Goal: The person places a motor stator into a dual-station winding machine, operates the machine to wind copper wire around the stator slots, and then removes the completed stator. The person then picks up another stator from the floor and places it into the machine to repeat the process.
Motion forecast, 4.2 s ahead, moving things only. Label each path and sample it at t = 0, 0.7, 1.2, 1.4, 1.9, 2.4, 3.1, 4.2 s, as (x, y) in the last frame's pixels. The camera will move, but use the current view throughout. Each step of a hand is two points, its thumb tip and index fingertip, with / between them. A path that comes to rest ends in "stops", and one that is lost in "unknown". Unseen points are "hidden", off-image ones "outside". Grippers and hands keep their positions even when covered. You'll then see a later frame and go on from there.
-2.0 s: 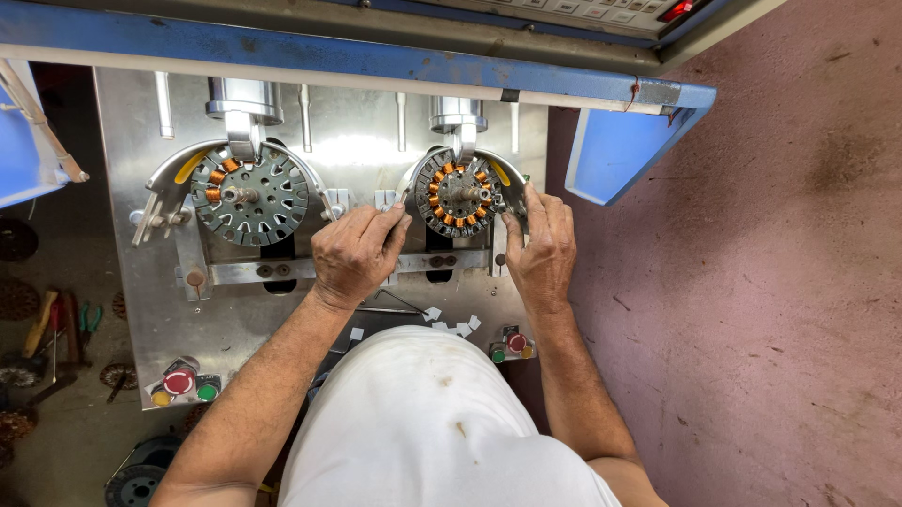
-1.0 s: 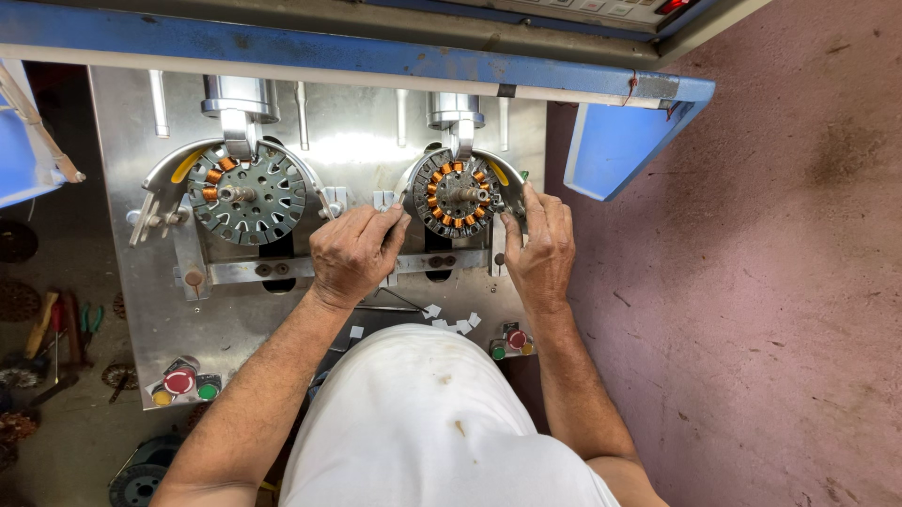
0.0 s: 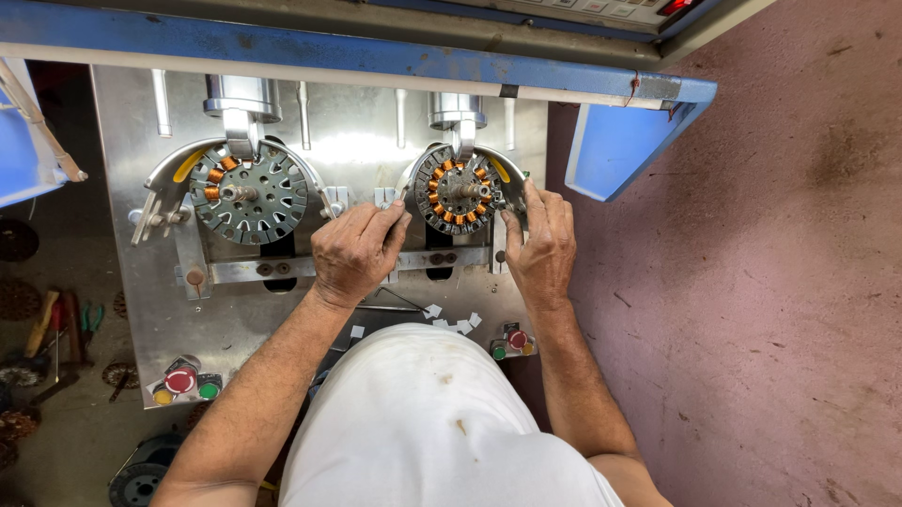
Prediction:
left hand: (407, 215)/(400, 207) (407, 215)/(398, 208) (409, 217)/(399, 213) (409, 216)/(399, 212) (409, 215)/(399, 212) (410, 216)/(400, 212) (420, 265)/(408, 254) (438, 220)/(427, 192)
right hand: (505, 214)/(525, 184) (505, 221)/(525, 190) (506, 227)/(527, 197) (505, 226)/(526, 195) (505, 224)/(526, 194) (505, 224)/(526, 194) (521, 328)/(532, 326) (474, 161)/(473, 151)

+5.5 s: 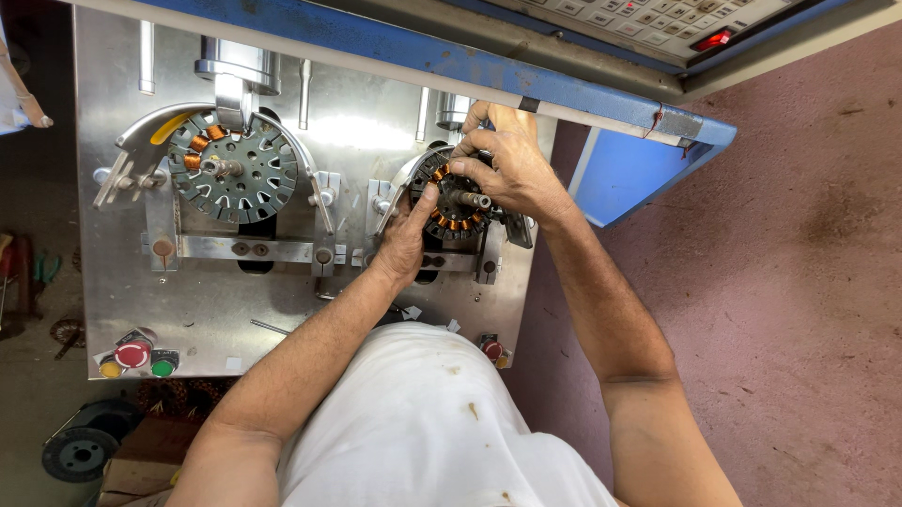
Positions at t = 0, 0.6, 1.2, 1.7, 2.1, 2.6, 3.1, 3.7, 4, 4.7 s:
left hand: (431, 192)/(430, 175) (425, 189)/(435, 180) (429, 258)/(429, 238) (419, 302)/(424, 294) (414, 298)/(422, 288) (400, 278)/(411, 269) (410, 264)/(416, 259) (414, 266)/(419, 260) (410, 284)/(414, 277) (322, 369)/(318, 357)
right hand: (449, 171)/(457, 163) (456, 170)/(460, 165) (499, 367)/(505, 342) (483, 374)/(509, 359) (480, 375)/(526, 351) (490, 354)/(520, 329) (486, 305)/(502, 280) (478, 295)/(491, 275) (475, 305)/(483, 300) (425, 352)/(430, 344)

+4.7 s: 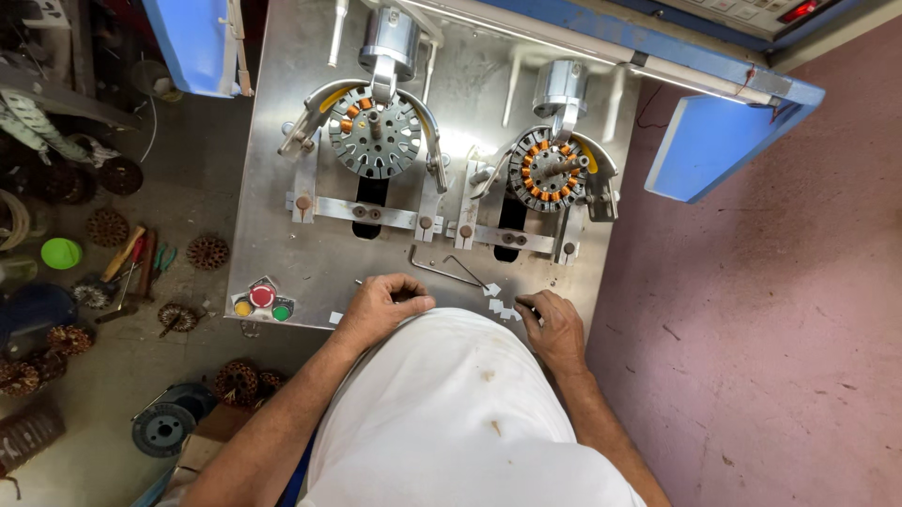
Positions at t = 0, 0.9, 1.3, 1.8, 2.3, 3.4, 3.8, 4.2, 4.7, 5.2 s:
left hand: (433, 303)/(425, 297) (417, 324)/(416, 317) (460, 303)/(456, 300) (520, 276)/(514, 275) (510, 290)/(501, 290) (396, 402)/(387, 396) (339, 442)/(337, 433) (256, 472)/(257, 465) (257, 459)/(258, 454) (274, 457)/(273, 448)
right hand: (517, 307)/(522, 301) (509, 345)/(516, 339) (556, 325)/(562, 320) (574, 317)/(586, 311) (578, 318)/(589, 313) (508, 368)/(515, 362) (440, 396)/(444, 390) (388, 419)/(395, 411) (404, 435)/(416, 423) (468, 407)/(479, 401)

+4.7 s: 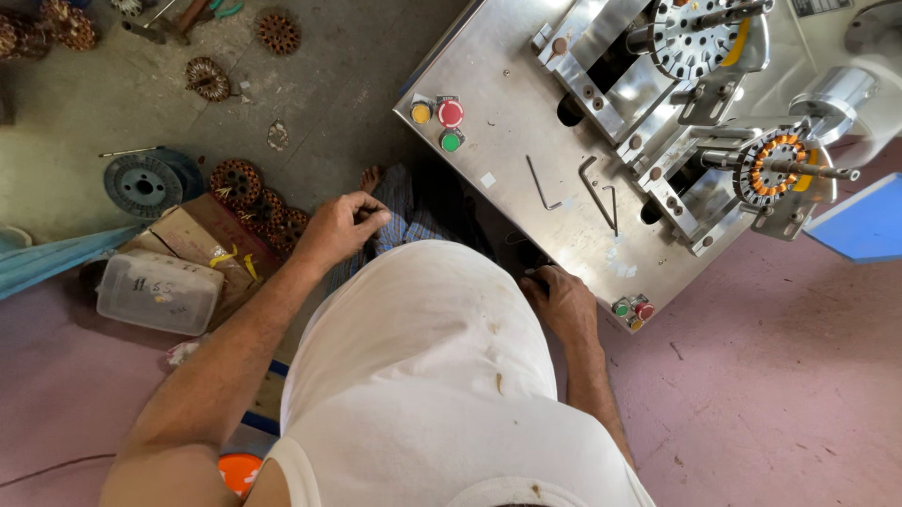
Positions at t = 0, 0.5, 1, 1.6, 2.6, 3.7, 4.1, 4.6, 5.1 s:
left hand: (390, 217)/(382, 215) (410, 226)/(403, 218) (530, 230)/(519, 222) (647, 207)/(628, 199) (691, 170)/(672, 166) (707, 163)/(689, 161) stops
right hand: (524, 283)/(534, 281) (585, 296)/(593, 297) (634, 305)/(644, 304) (649, 300)/(655, 299) (645, 286)/(648, 288) (677, 281)/(675, 281) stops

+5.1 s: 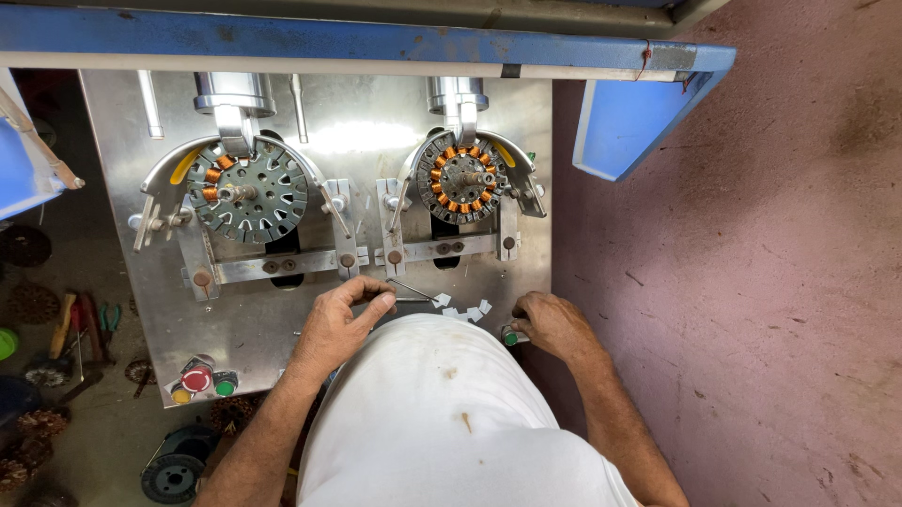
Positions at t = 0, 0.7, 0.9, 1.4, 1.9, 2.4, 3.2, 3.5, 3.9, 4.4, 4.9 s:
left hand: (391, 299)/(389, 294) (393, 287)/(392, 282) (394, 284)/(393, 280) (391, 278)/(390, 274) (390, 272)/(388, 267) (391, 267)/(390, 261) (392, 243)/(392, 237) (404, 204)/(396, 188) (414, 151)/(379, 119) (421, 122)/(380, 105) (420, 112)/(384, 104)
right hand: (512, 329)/(518, 322) (528, 259)/(537, 259) (532, 238)/(538, 235) (525, 206)/(533, 193) (522, 198)/(530, 182) (520, 196)/(528, 180) (519, 323)/(533, 319) (511, 337)/(524, 332) stops

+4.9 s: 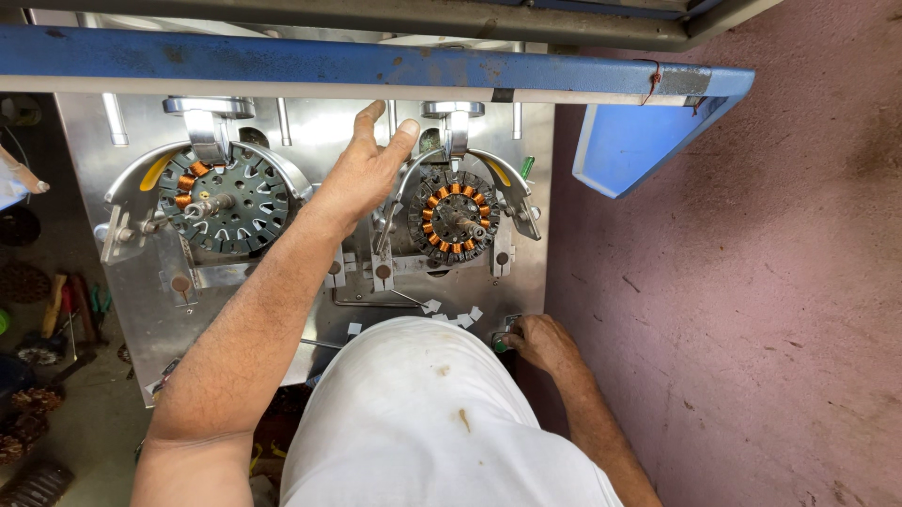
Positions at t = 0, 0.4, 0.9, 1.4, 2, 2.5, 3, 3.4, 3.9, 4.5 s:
thin copper wire: hidden hidden hidden hidden hidden hidden (435, 205) (494, 308) (526, 348) (496, 334)
left hand: (411, 124)/(375, 108) (410, 121)/(376, 106) (411, 119)/(380, 106) (427, 120)/(399, 104) (431, 166)/(406, 126) (437, 250)/(417, 204) (454, 265)/(454, 259) (493, 339)/(475, 322) (507, 384)/(496, 366) (453, 352)/(472, 355)
right hand: (504, 342)/(518, 344) (503, 343)/(516, 343) (504, 344)/(517, 343) (506, 343)/(519, 342) (533, 295)/(543, 294) (512, 124)/(518, 115) (447, 180)/(434, 165) (504, 302)/(520, 296) (539, 343)/(547, 335) (519, 324)/(512, 316)

